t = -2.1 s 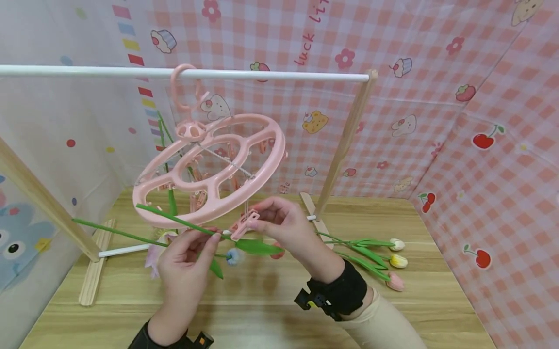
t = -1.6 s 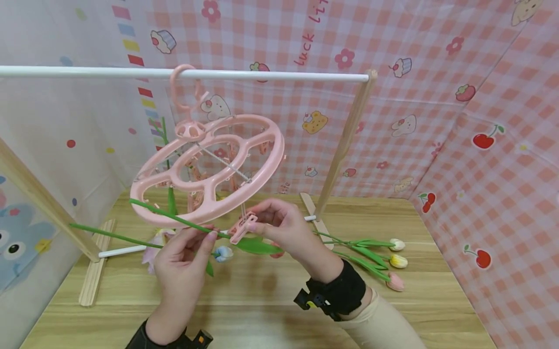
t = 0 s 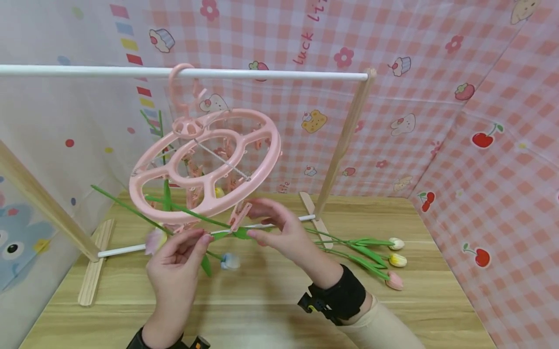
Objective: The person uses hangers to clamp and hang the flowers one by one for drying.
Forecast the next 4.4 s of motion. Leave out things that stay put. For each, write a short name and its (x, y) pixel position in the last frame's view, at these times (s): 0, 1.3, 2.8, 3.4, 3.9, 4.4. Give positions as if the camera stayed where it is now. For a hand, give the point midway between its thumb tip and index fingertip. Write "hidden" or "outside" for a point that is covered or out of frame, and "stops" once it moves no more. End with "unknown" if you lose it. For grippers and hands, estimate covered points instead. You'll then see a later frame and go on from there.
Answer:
light pink tulip: (353, 258) (353, 258) (347, 255) (348, 254) (348, 253) (346, 248)
left hand: (206, 233) (148, 231) (46, 199) (58, 201) stops
right hand: (250, 214) (304, 221) (336, 250) (340, 251) (341, 248) (335, 244)

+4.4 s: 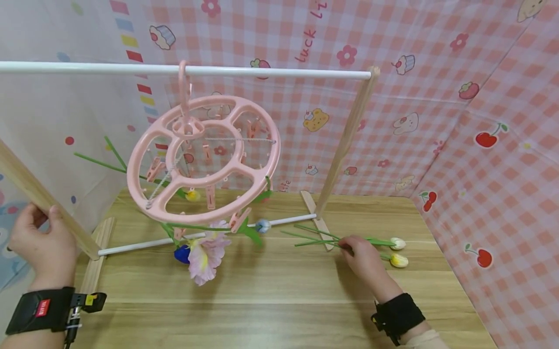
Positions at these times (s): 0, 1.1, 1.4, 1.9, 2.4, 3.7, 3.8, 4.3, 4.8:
light pink tulip: (348, 248) (341, 249) (334, 249) (319, 245) (284, 249) (249, 257) (248, 256) (246, 256) (237, 257)
left hand: (58, 201) (37, 211) (65, 220) (174, 242) (229, 262) (244, 253) (242, 253) (244, 253) (238, 252)
right hand: (336, 244) (329, 244) (323, 244) (311, 243) (283, 247) (256, 255) (256, 256) (257, 257) (271, 240)

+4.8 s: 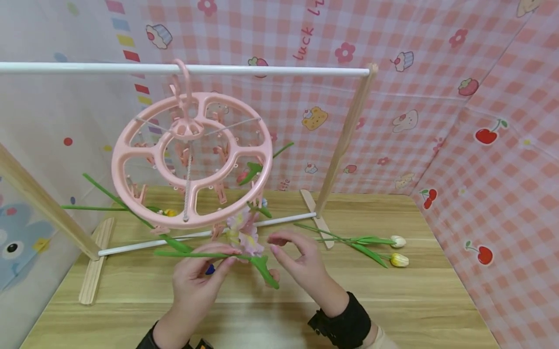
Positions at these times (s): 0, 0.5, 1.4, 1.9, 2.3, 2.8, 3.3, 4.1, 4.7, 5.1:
pink round clip hanger: (192, 158) (192, 158) (194, 157) (205, 158) (209, 159) (207, 162) (203, 160) stops
light pink tulip: (235, 256) (232, 256) (237, 260) (240, 268) (245, 272) (250, 273) (243, 262) stops
left hand: (236, 252) (234, 252) (238, 256) (243, 265) (250, 270) (255, 268) (246, 257) (242, 259) stops
right hand: (270, 239) (298, 179) (287, 142) (282, 156) (271, 177) (244, 199) (250, 195) (275, 158) (273, 165) (277, 167)

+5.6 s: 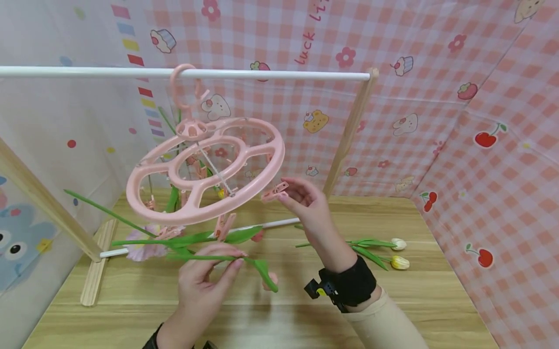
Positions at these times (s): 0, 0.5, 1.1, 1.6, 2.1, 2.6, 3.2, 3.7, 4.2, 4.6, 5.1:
light pink tulip: (238, 258) (230, 246) (220, 233) (218, 231) (218, 230) (218, 230) (218, 227) (219, 227) stops
right hand: (280, 187) (274, 202) (256, 216) (253, 215) (252, 216) (251, 216) (249, 215) (249, 215) (251, 213) (256, 214) (284, 215)

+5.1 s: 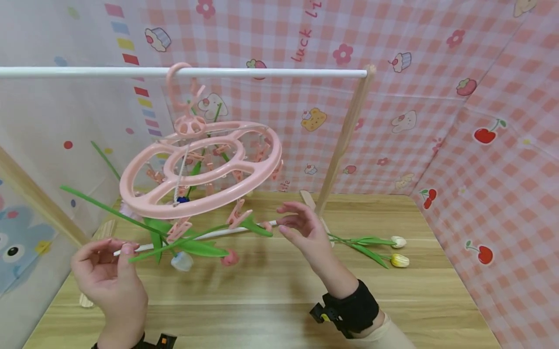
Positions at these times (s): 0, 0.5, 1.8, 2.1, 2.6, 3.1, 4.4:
white tulip: (357, 240) (357, 240) (357, 240) (356, 242) (355, 241) (357, 240) (345, 233)
left hand: (126, 238) (104, 224) (63, 204) (56, 206) stops
right hand: (282, 214) (317, 227) (350, 236) (347, 240) (346, 241) (348, 238) (336, 229)

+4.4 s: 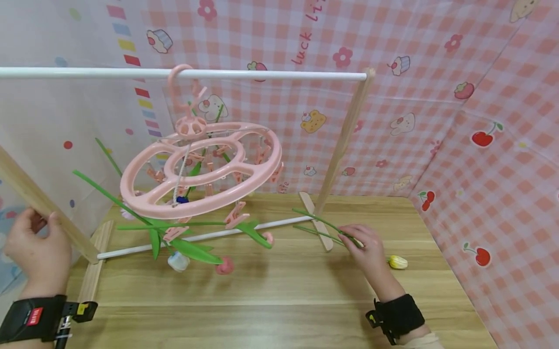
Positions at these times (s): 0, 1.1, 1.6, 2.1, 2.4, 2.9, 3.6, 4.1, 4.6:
white tulip: (344, 234) (321, 235) (297, 237) (284, 245) (272, 249) (264, 250) (253, 244) (251, 242) (249, 244)
left hand: (55, 207) (133, 238) unknown
right hand: (335, 231) (313, 233) (293, 238) (279, 243) (271, 249) (266, 251) (270, 250) (268, 246) (288, 178)

